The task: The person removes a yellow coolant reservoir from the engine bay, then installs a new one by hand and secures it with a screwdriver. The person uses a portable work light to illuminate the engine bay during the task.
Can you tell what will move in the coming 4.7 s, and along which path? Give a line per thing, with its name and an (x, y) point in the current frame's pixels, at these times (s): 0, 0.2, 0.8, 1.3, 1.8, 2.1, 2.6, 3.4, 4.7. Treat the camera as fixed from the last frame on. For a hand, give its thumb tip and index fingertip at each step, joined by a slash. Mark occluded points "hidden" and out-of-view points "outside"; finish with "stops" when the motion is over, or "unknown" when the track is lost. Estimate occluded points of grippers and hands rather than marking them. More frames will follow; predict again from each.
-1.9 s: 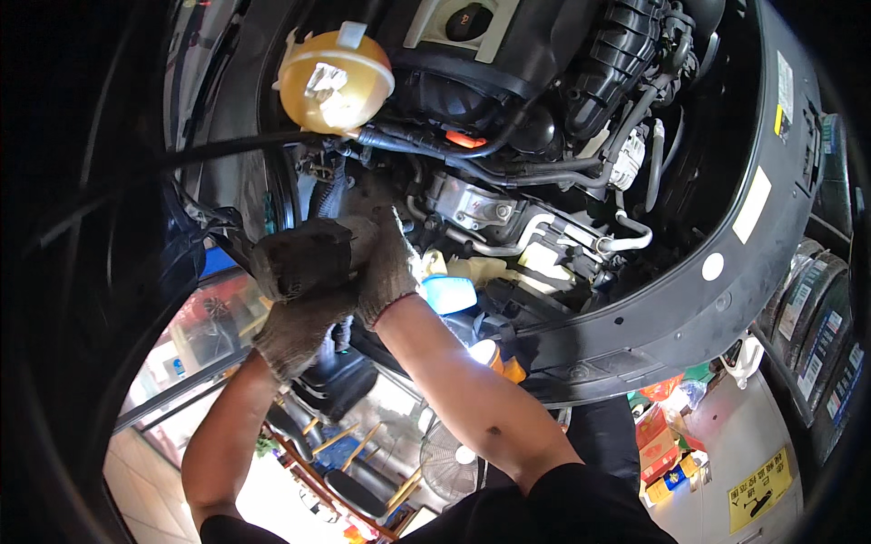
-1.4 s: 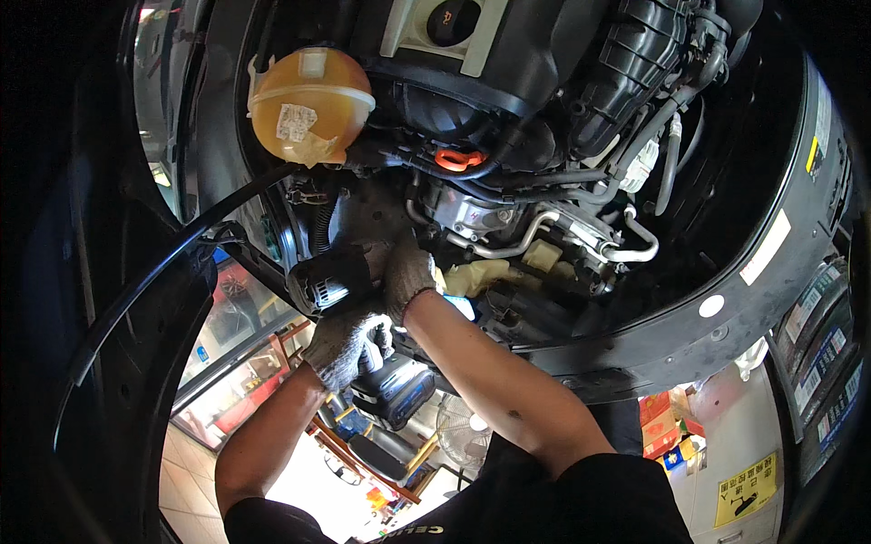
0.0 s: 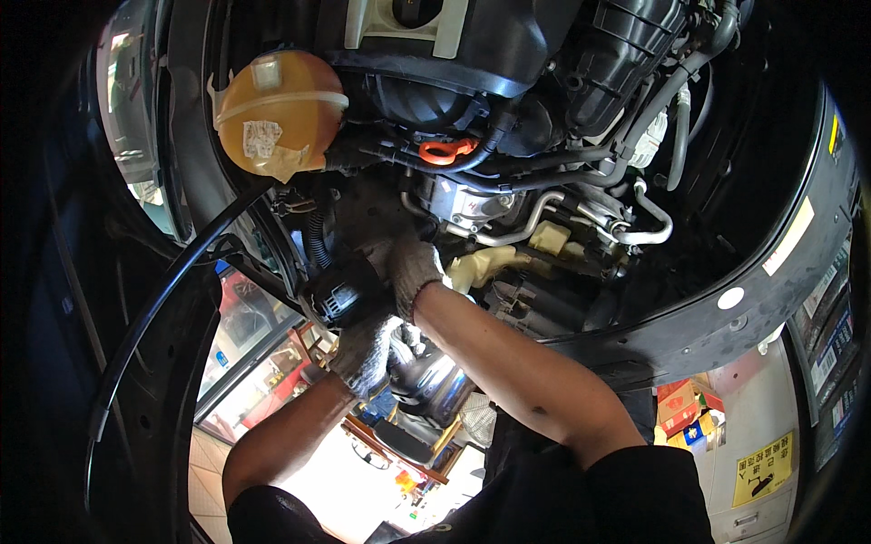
black cordless impact wrench: (359, 302) (359, 310) (358, 306) (353, 302) (347, 289) (285, 337) (365, 213) (401, 210) (371, 228)
left hand: (400, 319)/(406, 332) (407, 319)/(411, 338) (414, 338)/(406, 336) (405, 311)/(411, 306) (396, 297)/(410, 296) (331, 379)/(326, 375) (345, 253)/(341, 241) (358, 256)/(347, 239) (335, 248)/(320, 235)
right hand: (388, 262)/(393, 252) (384, 265)/(387, 257) (368, 250)/(378, 250) (377, 263)/(382, 261) (375, 252)/(377, 248) (330, 255)/(334, 261) (419, 237)/(425, 201) (439, 231)/(441, 197) (426, 231)/(440, 177)

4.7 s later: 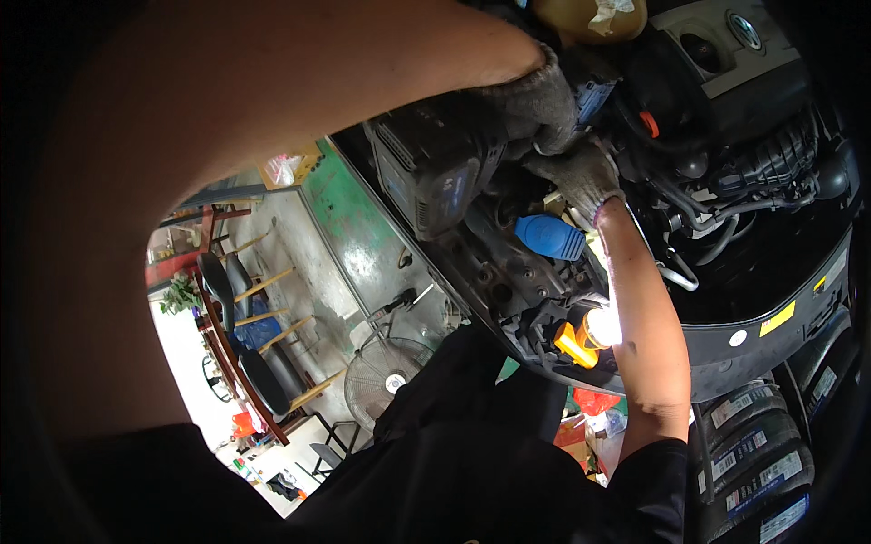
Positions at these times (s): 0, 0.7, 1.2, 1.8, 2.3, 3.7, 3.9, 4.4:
black cordless impact wrench: (510, 122) (527, 121) (508, 148) (510, 145) (492, 166) (492, 176) (435, 153) (384, 384)
left hand: (536, 102)/(521, 81) (533, 183)/(505, 150) (526, 165)/(493, 138) (560, 180)/(529, 178) (541, 187)/(530, 207) (545, 216)/(526, 235) (490, 208)/(492, 184) (391, 382)/(399, 363)
right hand: (527, 167)/(557, 139) (536, 177)/(544, 147) (523, 186)/(543, 142) (534, 163)/(544, 119) (548, 163)/(559, 143) (526, 169)/(534, 151) (548, 200)/(556, 185) (446, 268)/(457, 254)

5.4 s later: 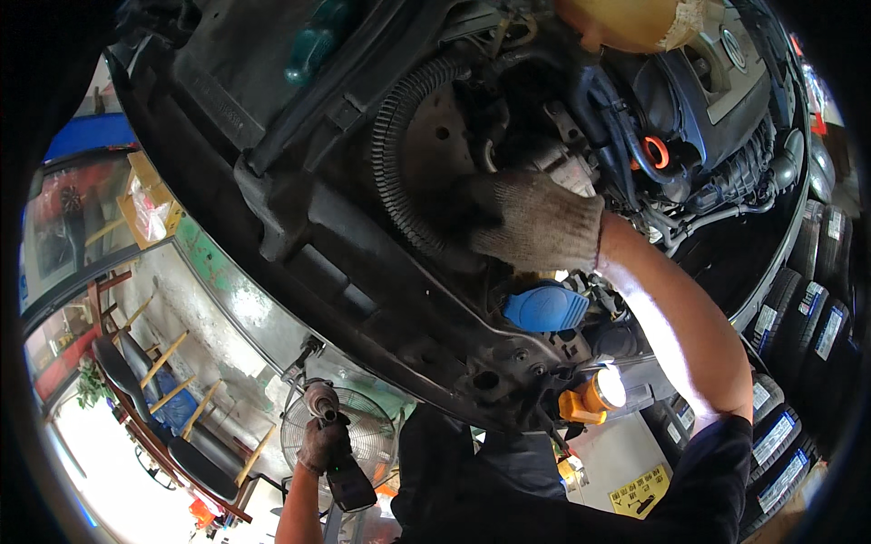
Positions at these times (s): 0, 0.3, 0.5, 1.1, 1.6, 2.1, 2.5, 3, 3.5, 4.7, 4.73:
black cordless impact wrench: (331, 435) (359, 445) (389, 453) (428, 400) (421, 332) (411, 319) (400, 375) hidden hidden hidden hidden
orange portable work light: (592, 397) (592, 397) (592, 397) (592, 397) (592, 397) (592, 397) (592, 397) (591, 401) (518, 352) (542, 292) (521, 286)
left hand: (341, 424)/(345, 422) (363, 430)/(370, 429) (388, 439)/(397, 436) (427, 401)/(435, 403) (424, 334)/(424, 333) (404, 312)/(409, 309) (310, 361)/(300, 350) (431, 360)/(387, 315) (571, 393)/(438, 326) (549, 366)/(496, 300) (537, 349)/(485, 289)
right hand: (469, 230)/(469, 211) (469, 225)/(458, 236) (465, 257)/(479, 251) (561, 231)/(555, 171) (775, 368)/(790, 355) (738, 402)/(747, 391) (668, 402)/(686, 384) (571, 403)/(593, 355) (577, 315)/(565, 273) (565, 171)/(570, 116) (562, 167)/(569, 113)

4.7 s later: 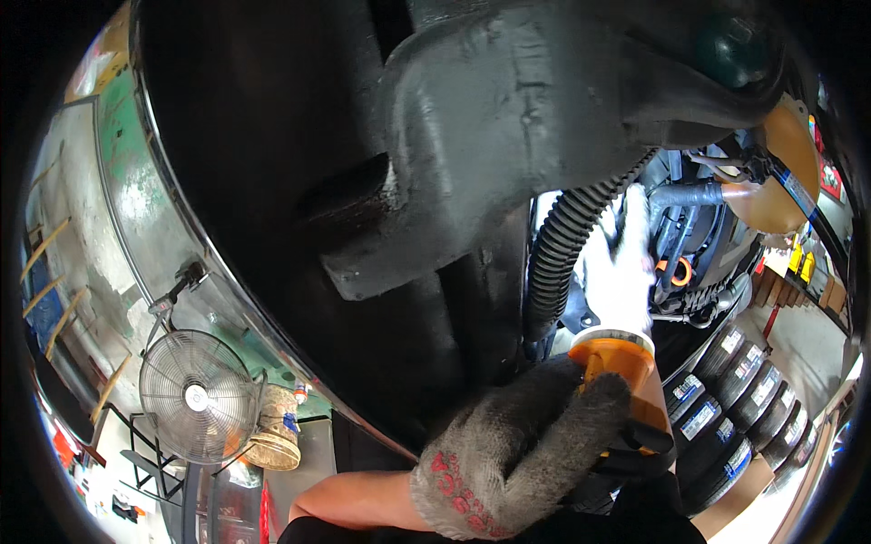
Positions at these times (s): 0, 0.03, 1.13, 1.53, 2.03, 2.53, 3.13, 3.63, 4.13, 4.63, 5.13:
orange portable work light: (615, 388) (614, 385) (611, 378) (588, 403) (623, 449) (612, 460) (613, 459) (610, 459) (615, 479) (607, 503) (621, 474)
left hand: (598, 451)/(568, 381) (616, 445)/(571, 372) (608, 446)/(595, 366) (538, 433)/(527, 397) (581, 475)/(629, 455) (579, 481)/(616, 466) (581, 476)/(615, 470) (580, 473)/(613, 468) (593, 483)/(605, 483) (590, 500)/(617, 501) (586, 475)/(626, 474)
right hand: (592, 236)/(624, 192) (590, 230)/(622, 188) (579, 221)/(582, 197) (601, 367)/(601, 354) (601, 385)/(609, 377) stops

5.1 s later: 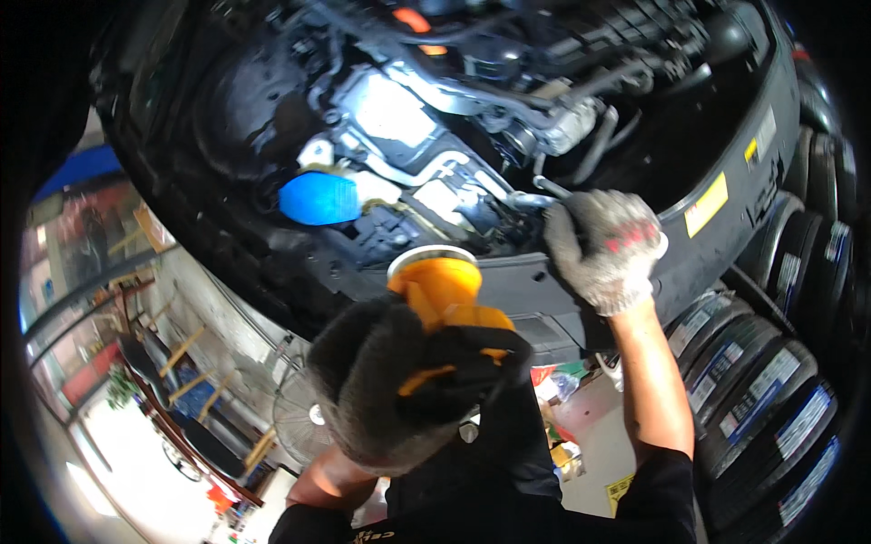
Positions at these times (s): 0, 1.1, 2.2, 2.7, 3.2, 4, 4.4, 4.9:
orange portable work light: (446, 316) (511, 267) (207, 189) (217, 183) (286, 120) (287, 207) (197, 255) (169, 238)
yellow coolant reservoir with blue cap: outside outside outside outside outside (258, 79) (238, 105) (259, 100)
left hand: (472, 354)/(405, 295) (511, 348)/(472, 255) (224, 203)/(184, 198) (231, 200)/(192, 194) (291, 152)/(253, 97) (271, 230)/(255, 180) (201, 282)/(178, 253) (184, 269)/(141, 237)
right hand: (563, 213)/(571, 206) (633, 244)/(643, 214) outside outside outside (278, 134)/(292, 87) (290, 123)/(282, 86) (298, 114)/(263, 40)

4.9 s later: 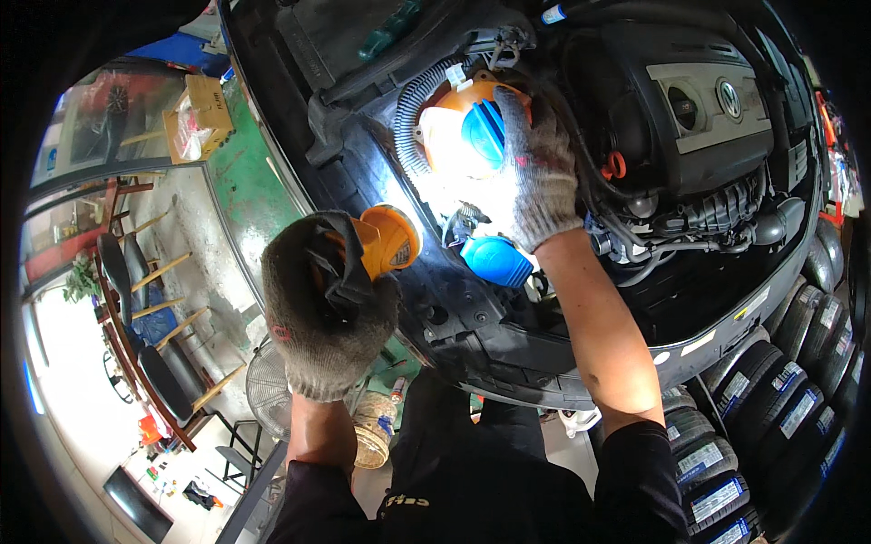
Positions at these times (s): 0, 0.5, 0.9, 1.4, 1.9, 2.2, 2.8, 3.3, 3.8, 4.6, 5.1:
orange portable work light: (370, 245) (507, 296) (529, 276) (544, 265) (534, 266) (534, 265) (537, 269) (554, 250) (398, 216) (567, 215) (513, 200)
yellow coolant reservoir with blue cap: (474, 136) (517, 145) (510, 143) (472, 134) (465, 129) (468, 131) (468, 140) (488, 144) stops
left hand: (376, 283)/(324, 224) (526, 345)/(504, 294) (499, 201)/(490, 103) (452, 169)/(455, 74) (445, 143)/(452, 69) (457, 151)/(450, 72) (459, 157)/(437, 79) (510, 236)/(476, 147) (445, 268)/(332, 205) (439, 139)/(409, 96) (514, 293)/(478, 173)
right hand: (484, 160)/(505, 83) (523, 312)/(513, 273) (535, 294)/(522, 261) (547, 272)/(532, 250) (540, 280)/(521, 251) (537, 277)/(523, 250) (549, 276)/(530, 251) (549, 267)/(547, 231) (479, 251)/(473, 206) (586, 208)/(571, 195) (524, 210)/(502, 181)

